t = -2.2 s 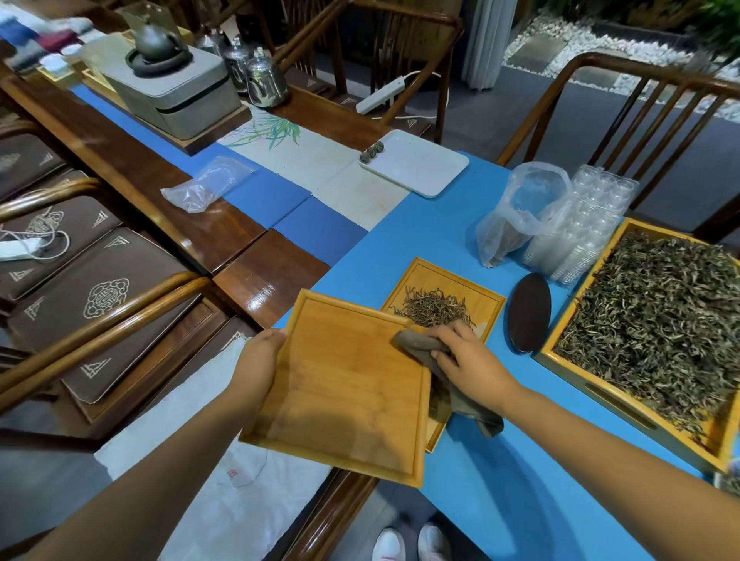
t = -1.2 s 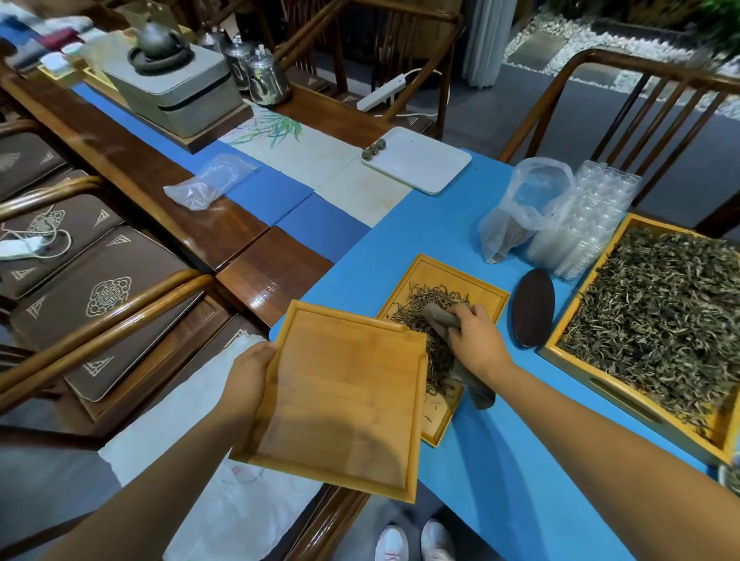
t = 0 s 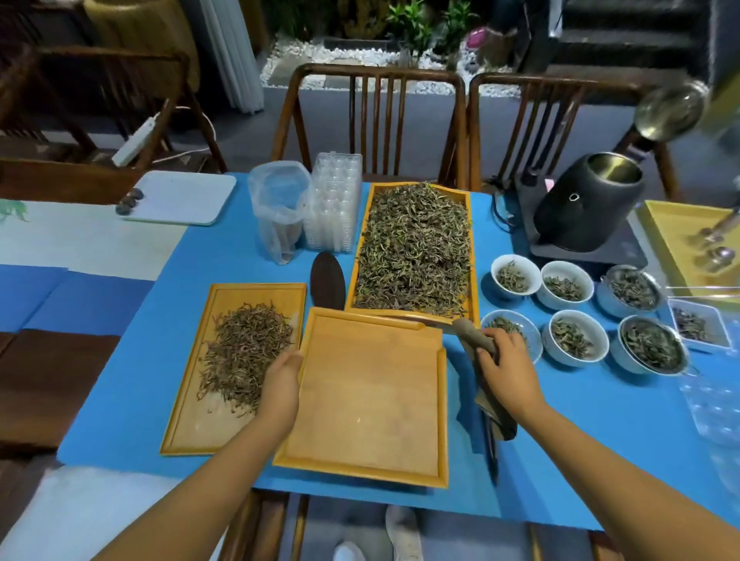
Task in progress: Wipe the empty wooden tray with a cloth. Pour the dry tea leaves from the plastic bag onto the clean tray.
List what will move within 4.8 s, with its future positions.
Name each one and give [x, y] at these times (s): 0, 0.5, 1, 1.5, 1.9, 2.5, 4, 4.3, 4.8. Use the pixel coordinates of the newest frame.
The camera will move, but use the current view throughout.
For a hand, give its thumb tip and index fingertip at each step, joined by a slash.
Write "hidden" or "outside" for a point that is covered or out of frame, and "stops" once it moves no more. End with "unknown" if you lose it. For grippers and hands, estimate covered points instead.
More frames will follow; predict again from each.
square wooden tray: [368, 393] [396, 401] [402, 403] [404, 406] [410, 397] stops
grey-green cloth: [486, 376] [558, 425] [548, 434] [550, 429] [549, 426] [564, 429] stops
portion of dry tea leaves: [281, 241] [281, 241] [281, 241] [281, 241] [281, 241] [281, 241] [295, 218] [296, 220] [291, 231]
left hand: [297, 353]/[311, 351] [342, 366]/[353, 371] [345, 367]/[359, 375] [352, 367]/[354, 389] [353, 368]/[351, 371] [303, 290]/[296, 289] [297, 253]/[276, 220] [294, 246]/[278, 222] [281, 256]/[265, 224]
right hand: [482, 349]/[476, 334] [563, 395]/[563, 383] [556, 407]/[558, 393] [557, 407]/[564, 395] [554, 404]/[564, 393] [465, 303]/[475, 284] [324, 254]/[327, 242] [326, 253]/[328, 242] [279, 257]/[305, 234]

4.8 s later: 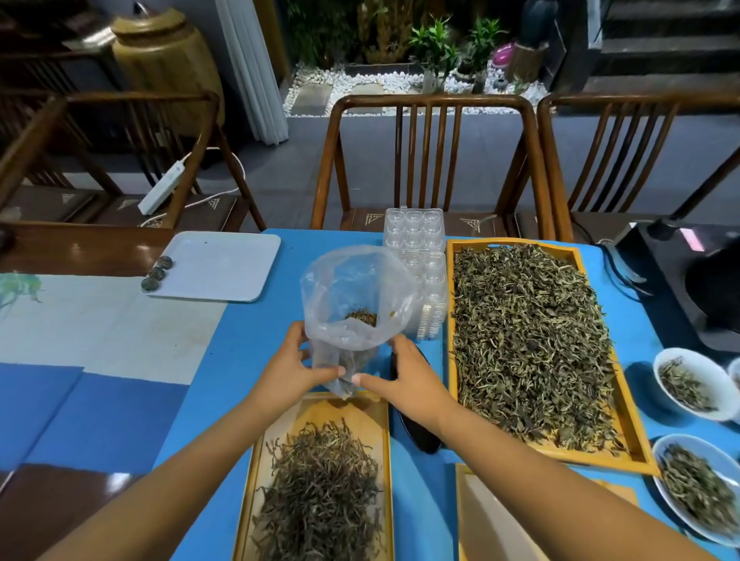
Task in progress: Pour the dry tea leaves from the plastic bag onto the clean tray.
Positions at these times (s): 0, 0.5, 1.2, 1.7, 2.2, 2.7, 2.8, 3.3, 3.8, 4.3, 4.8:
open translucent plastic bag: [354, 318] [434, 414] outside outside outside outside outside outside outside outside outside
portion of dry tea leaves: [358, 330] [432, 465] outside outside outside outside outside outside outside outside outside
left hand: [346, 365]/[323, 323] [445, 506]/[401, 410] outside outside outside outside outside outside outside outside outside
right hand: [349, 376]/[374, 328] [441, 495]/[453, 394] outside outside outside outside outside outside outside outside outside

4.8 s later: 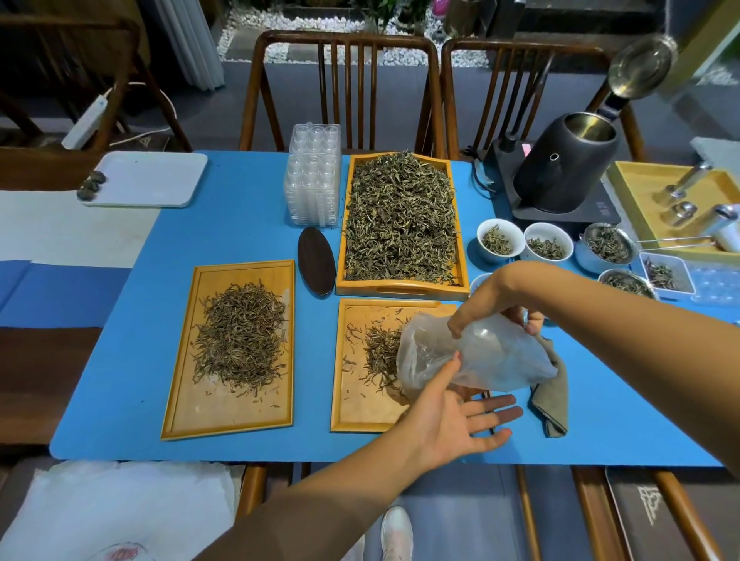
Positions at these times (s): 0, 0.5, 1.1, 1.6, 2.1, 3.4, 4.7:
open translucent plastic bag: [472, 354] [469, 353] [462, 341] [439, 347] [434, 323] [285, 215] [299, 228]
left hand: [461, 354]/[495, 383] [459, 357]/[494, 389] [463, 348]/[480, 374] [467, 384]/[448, 372] [454, 369]/[440, 342] [262, 222]/[261, 224] [273, 288]/[268, 250]
right hand: [450, 332]/[489, 323] [448, 335]/[489, 334] [455, 324]/[484, 317] [478, 369]/[467, 341] [470, 360]/[461, 318] [300, 252]/[308, 227] [366, 291]/[366, 259]

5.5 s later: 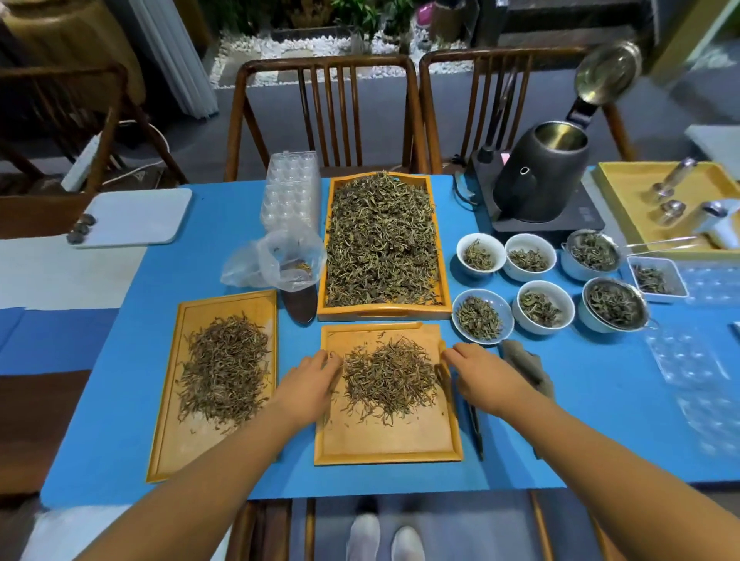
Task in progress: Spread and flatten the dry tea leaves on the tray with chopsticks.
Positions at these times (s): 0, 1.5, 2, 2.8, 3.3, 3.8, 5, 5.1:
wooden chopstick tongs: [472, 416] [435, 381] [413, 400] [398, 395] [401, 381] [385, 385] [385, 370] [376, 371]
left hand: [323, 385]/[337, 359] [328, 419]/[317, 376] stops
right hand: [460, 375]/[445, 352] [451, 416]/[454, 402] [431, 433]/[436, 420] [418, 428]/[422, 419] [418, 413]/[422, 404] [404, 415]/[408, 401] [398, 394]/[403, 383] [391, 395]/[396, 384]

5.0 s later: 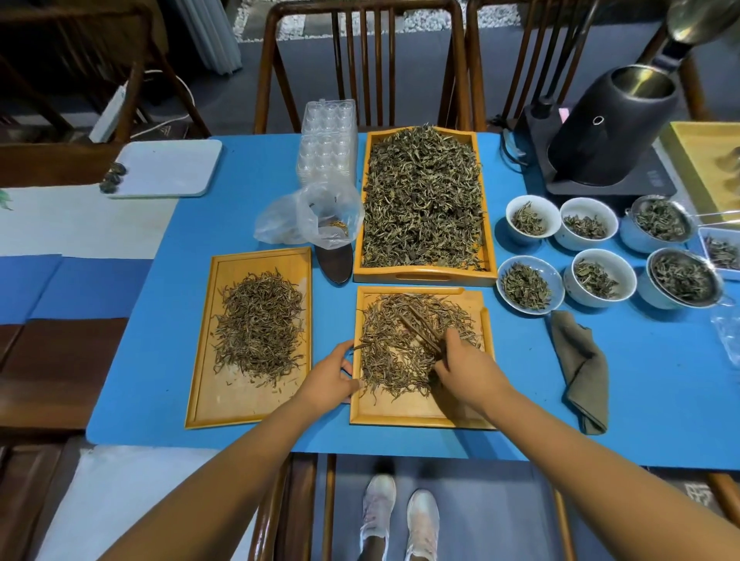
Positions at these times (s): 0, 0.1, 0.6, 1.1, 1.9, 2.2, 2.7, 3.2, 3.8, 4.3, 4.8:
wooden chopstick tongs: [423, 333] [414, 334] [396, 369] [409, 389] [421, 403] [452, 380] [461, 408] [458, 362] [490, 403] [467, 395] [413, 344]
portion of dry tea leaves: [413, 341] [412, 342] [415, 339] [415, 343] [414, 347] [414, 349] [415, 349] stops
right hand: [437, 358]/[443, 348] [430, 359]/[436, 348] [424, 393]/[427, 379] [441, 413]/[438, 389] [450, 432]/[447, 413] [471, 411]/[475, 395] [487, 438]/[489, 422] [479, 395]/[486, 383] [512, 438]/[513, 423] [491, 427]/[492, 412] [425, 372]/[431, 352]

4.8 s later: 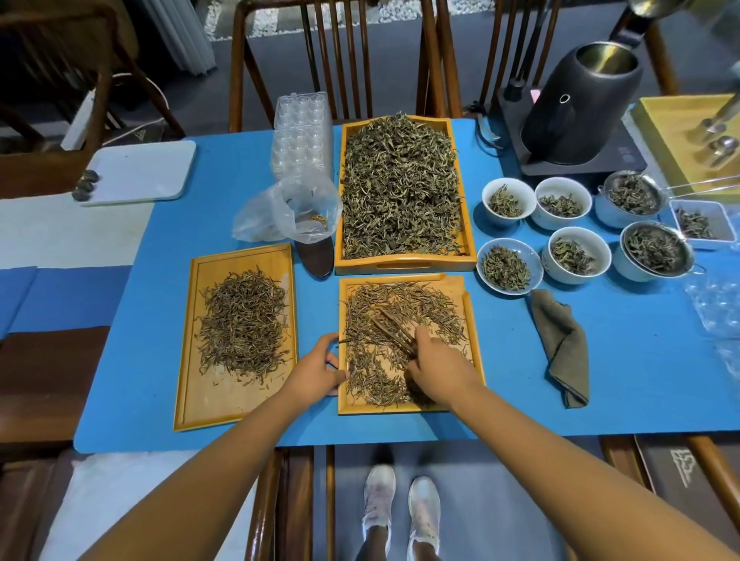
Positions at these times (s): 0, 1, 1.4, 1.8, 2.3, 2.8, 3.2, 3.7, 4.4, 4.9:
wooden chopstick tongs: [397, 332] [466, 346] [456, 365] [404, 386] [443, 356] [409, 332] [410, 316] [404, 322] [446, 329] [469, 355]
right hand: [410, 359]/[415, 339] [481, 376]/[491, 367] [468, 387]/[474, 374] [440, 414]/[437, 393] [465, 388]/[472, 377] [426, 359]/[430, 339] [422, 339]/[427, 325] [419, 347]/[425, 329] [463, 357]/[471, 345] [483, 383]/[491, 374]

